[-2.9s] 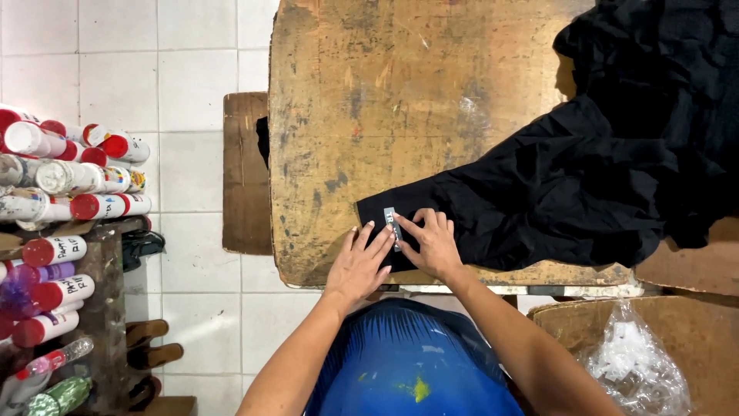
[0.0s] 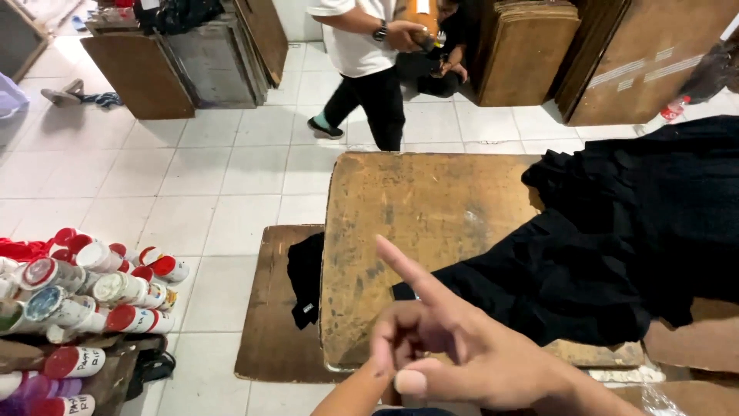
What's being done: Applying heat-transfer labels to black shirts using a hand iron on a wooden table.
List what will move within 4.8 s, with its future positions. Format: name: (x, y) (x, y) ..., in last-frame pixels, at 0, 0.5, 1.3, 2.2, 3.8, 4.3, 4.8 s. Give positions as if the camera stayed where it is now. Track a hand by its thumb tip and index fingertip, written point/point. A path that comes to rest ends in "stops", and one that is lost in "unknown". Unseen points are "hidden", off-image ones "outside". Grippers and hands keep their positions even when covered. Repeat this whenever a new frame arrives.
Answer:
left hand: (392, 308)/(409, 304) (432, 355)/(424, 328) (428, 350)/(427, 318) stops
right hand: (405, 370)/(381, 236) (255, 205)/(274, 140) (248, 147)/(264, 97) (276, 147)/(282, 96) (488, 363)/(479, 341) outside outside

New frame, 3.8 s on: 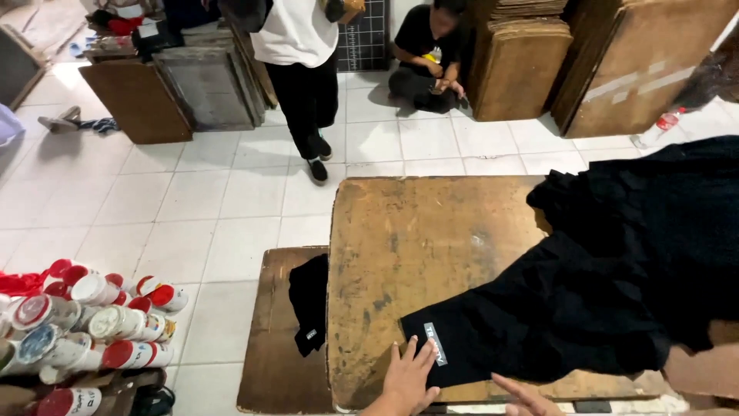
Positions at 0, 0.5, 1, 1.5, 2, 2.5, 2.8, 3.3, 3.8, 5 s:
hand iron: hidden outside outside outside outside (504, 401) (483, 392) (477, 391) (476, 392) (458, 364)
left hand: (442, 389)/(436, 352) (438, 389)/(432, 347) (440, 392)/(434, 348) (441, 394)/(435, 351) (436, 392)/(433, 349) (437, 390)/(431, 349) (433, 388)/(431, 346) (431, 383)/(432, 346) (413, 337)/(423, 336) (411, 346)/(422, 336)
right hand: (503, 403)/(491, 376) outside outside outside outside (494, 405)/(514, 415) (469, 397)/(493, 407) (462, 392)/(483, 403) (460, 391)/(482, 402) (450, 363)/(470, 379)

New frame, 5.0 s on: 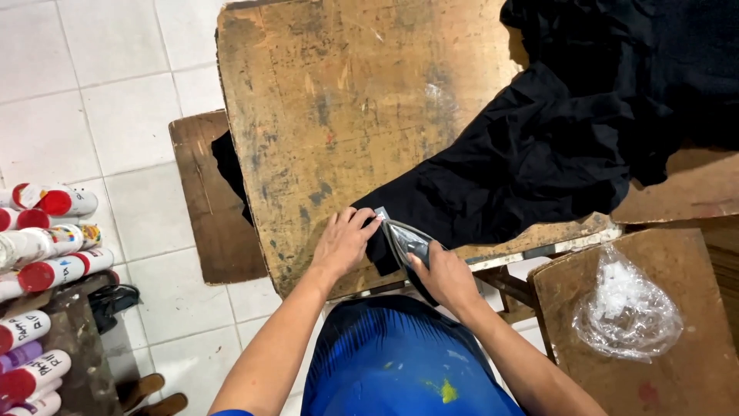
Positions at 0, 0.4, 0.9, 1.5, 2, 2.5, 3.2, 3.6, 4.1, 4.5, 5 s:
hand iron: (418, 254) (412, 239) (409, 239) (416, 242) (419, 245) (433, 265) (432, 262) (408, 237) (411, 247) (526, 341) (681, 413)
left hand: (365, 239)/(376, 225) (355, 235)/(359, 214) (358, 234)/(355, 207) (359, 235)/(357, 208) (360, 235)/(359, 208) (361, 235)/(358, 208) (360, 236)/(358, 209) (359, 235)/(356, 208) (358, 237)/(356, 210) (358, 274)/(342, 246) (386, 295)/(360, 266)
right hand: (410, 259)/(431, 267) (399, 241)/(422, 250) (399, 243)/(422, 250) (403, 250)/(427, 254) (406, 253)/(429, 257) (420, 274)/(441, 275) (424, 274)/(448, 275) (397, 241)/(420, 247) (403, 251)/(427, 255) (552, 338)/(549, 356) outside

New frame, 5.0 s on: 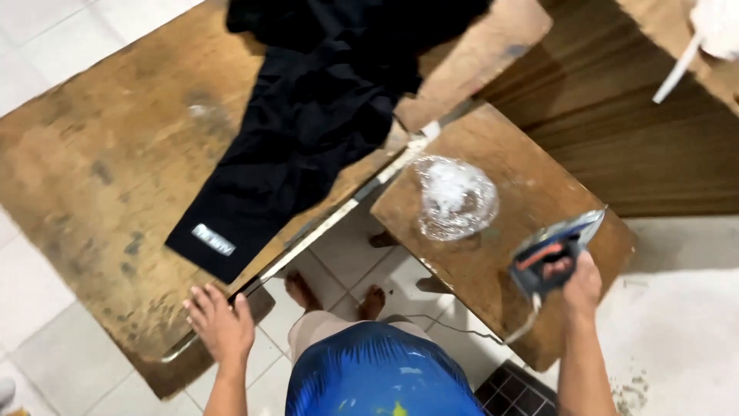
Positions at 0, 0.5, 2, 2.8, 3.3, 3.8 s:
black long-sleeved shirt: (318, 104) (318, 104) (317, 109) (271, 69) outside outside
left hand: (238, 296)/(206, 285) (215, 288)/(195, 277) (192, 252)/(183, 238) outside unknown
right hand: (571, 255)/(557, 263) (560, 275)/(554, 276) (284, 128)/(290, 117) outside unknown

